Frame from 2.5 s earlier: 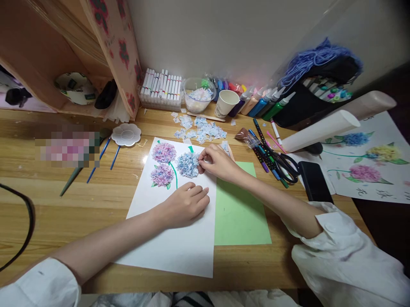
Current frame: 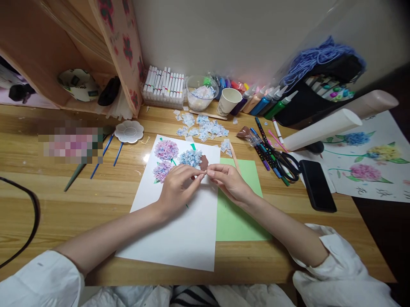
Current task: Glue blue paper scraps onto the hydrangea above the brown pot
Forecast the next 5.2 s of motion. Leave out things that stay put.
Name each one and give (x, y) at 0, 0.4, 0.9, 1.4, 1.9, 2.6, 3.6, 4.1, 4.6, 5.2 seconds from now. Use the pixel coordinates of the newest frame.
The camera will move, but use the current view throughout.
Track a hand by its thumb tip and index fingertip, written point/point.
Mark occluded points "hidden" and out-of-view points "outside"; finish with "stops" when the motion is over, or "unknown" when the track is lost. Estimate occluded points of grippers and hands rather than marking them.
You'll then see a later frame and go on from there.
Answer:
left hand: (204, 177)/(206, 177) (205, 181)/(210, 180) (205, 185)/(209, 184) (207, 189)/(210, 189) (207, 190)/(208, 190) (209, 195)/(212, 193) (207, 197)/(212, 192) (206, 197)/(209, 196) (206, 197)/(211, 193) (206, 198)/(213, 191)
right hand: (206, 173)/(207, 176) (210, 178)/(212, 182) (212, 168)/(211, 170) (212, 171)/(208, 173) (213, 181)/(203, 164) (217, 183)/(206, 176) (216, 187)/(203, 179) (214, 183)/(204, 177) (215, 182)/(203, 173) (214, 176)/(208, 168)

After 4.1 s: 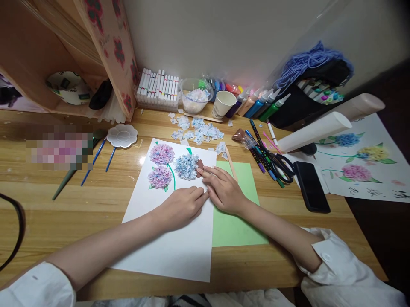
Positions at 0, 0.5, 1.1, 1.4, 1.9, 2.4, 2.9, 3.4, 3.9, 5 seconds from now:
white sheet with hydrangea collage: (172, 211) (172, 211) (172, 211) (172, 211) (172, 211) (172, 211) (172, 211) (172, 211) (172, 211) (141, 211)
left hand: (202, 202)/(205, 200) (202, 202)/(207, 198) (202, 203)/(209, 195) (201, 202)/(210, 194) (201, 203)/(210, 194) (201, 204)/(209, 197) (199, 204)/(210, 197) (199, 204)/(208, 199) (199, 205)/(206, 203) (128, 173)/(123, 162)
right hand: (210, 187)/(200, 181) (211, 186)/(198, 177) (209, 180)/(203, 172) (211, 175)/(205, 166) (210, 175)/(202, 164) (210, 175)/(201, 162) (211, 180)/(202, 172) (212, 184)/(201, 178) (213, 188)/(200, 183) (234, 160)/(235, 162)

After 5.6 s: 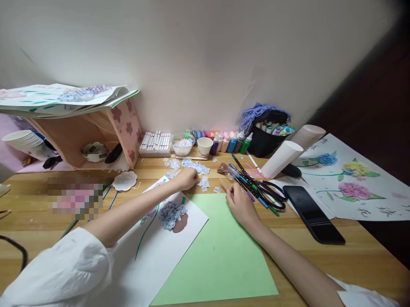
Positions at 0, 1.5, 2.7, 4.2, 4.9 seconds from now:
flat wooden sculpting stick: hidden (214, 224) hidden (208, 208) (206, 221)
blue paper scrap: (198, 178) (185, 213) (175, 209) hidden hidden
left hand: (197, 181)/(197, 183) (181, 214)/(182, 212) (170, 205)/(171, 207) (181, 215)/(179, 222) (181, 215)/(180, 220)
right hand: (229, 190)/(229, 193) (203, 221)/(199, 231) (179, 207)/(184, 217) (205, 202)/(202, 216) (186, 216)/(195, 212)

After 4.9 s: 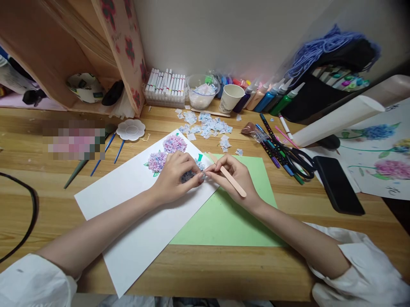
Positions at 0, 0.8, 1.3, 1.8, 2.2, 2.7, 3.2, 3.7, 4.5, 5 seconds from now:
flat wooden sculpting stick: (233, 181) (235, 176) (226, 175) (225, 163) (224, 166) (238, 150) (256, 146) (229, 174) (222, 188) (220, 188)
blue paper scrap: (204, 171) (198, 172) (197, 172) (197, 170) (196, 170) hidden hidden hidden hidden hidden
blue paper scrap: hidden hidden hidden hidden hidden hidden (231, 140) (200, 170) (195, 177) (193, 176)
left hand: (201, 172)/(198, 177) (183, 156)/(188, 169) (184, 157)/(188, 170) (184, 157)/(188, 170) (184, 157)/(187, 171) (183, 157)/(186, 171) (183, 157)/(186, 171) (197, 173)/(195, 173) (191, 174)/(188, 178) (187, 172)/(188, 173)
right hand: (207, 173)/(218, 170) (230, 162)/(218, 180) (217, 163)/(215, 182) (213, 151)/(216, 174) (217, 152)/(218, 175) (229, 146)/(229, 147) (232, 139)/(238, 141) (204, 172)/(210, 170) (217, 180)/(208, 194) (214, 181)/(207, 194)

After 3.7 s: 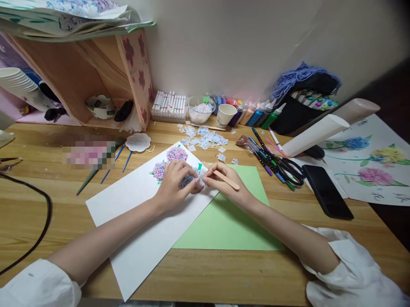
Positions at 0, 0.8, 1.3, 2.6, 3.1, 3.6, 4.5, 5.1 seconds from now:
flat wooden sculpting stick: (226, 180) (221, 192) (218, 192) (235, 160) (246, 163) (234, 189) (219, 191) (210, 171)
blue paper scrap: (201, 177) (196, 183) (194, 182) hidden hidden hidden hidden hidden
blue paper scrap: (222, 158) (222, 158) (222, 158) (221, 156) (219, 159) (207, 194) (192, 186) (193, 186)
left hand: (198, 179)/(196, 179) (192, 181)/(190, 184) (189, 179)/(190, 179) (190, 180)/(189, 181) (188, 177)/(190, 178) (195, 194)/(193, 195) (187, 182)/(188, 182) (184, 181)/(186, 183)
right hand: (204, 178)/(209, 176) (216, 184)/(208, 198) (213, 186)/(207, 198) (223, 159)/(226, 158) (225, 162)/(234, 161) (214, 180)/(213, 187) (210, 180)/(209, 197) (198, 155)/(203, 178)

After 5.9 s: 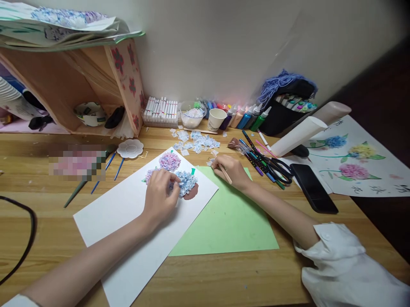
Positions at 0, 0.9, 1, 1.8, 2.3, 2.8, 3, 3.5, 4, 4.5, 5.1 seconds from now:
flat wooden sculpting stick: (225, 173) (223, 192) (226, 198) (209, 187) (211, 179) (224, 169) (227, 170) (224, 191) (228, 183) (223, 186) (216, 164)
blue paper scrap: (211, 162) (190, 200) (192, 194) (184, 193) (186, 192) hidden hidden hidden hidden hidden hidden
blue paper scrap: (215, 153) (215, 153) (215, 153) (215, 153) (215, 153) (214, 153) (212, 163) (197, 188) (197, 181) stops
left hand: (175, 182)/(178, 185) (189, 200)/(185, 206) (188, 198)/(183, 204) (179, 191)/(176, 196) (177, 189)/(174, 197) (177, 185)/(174, 194) (177, 182)/(175, 189) (196, 188)/(194, 192) (194, 181)/(192, 185) (195, 179)/(192, 183) (186, 173)/(184, 182)
right hand: (215, 169)/(215, 171) (218, 183)/(206, 195) (222, 186)/(209, 206) (199, 176)/(201, 199) (201, 165)/(206, 190) (215, 164)/(214, 167) (211, 166)/(212, 167) (200, 191)/(206, 188) (224, 171)/(216, 192) (215, 176)/(212, 193) (205, 154)/(211, 175)

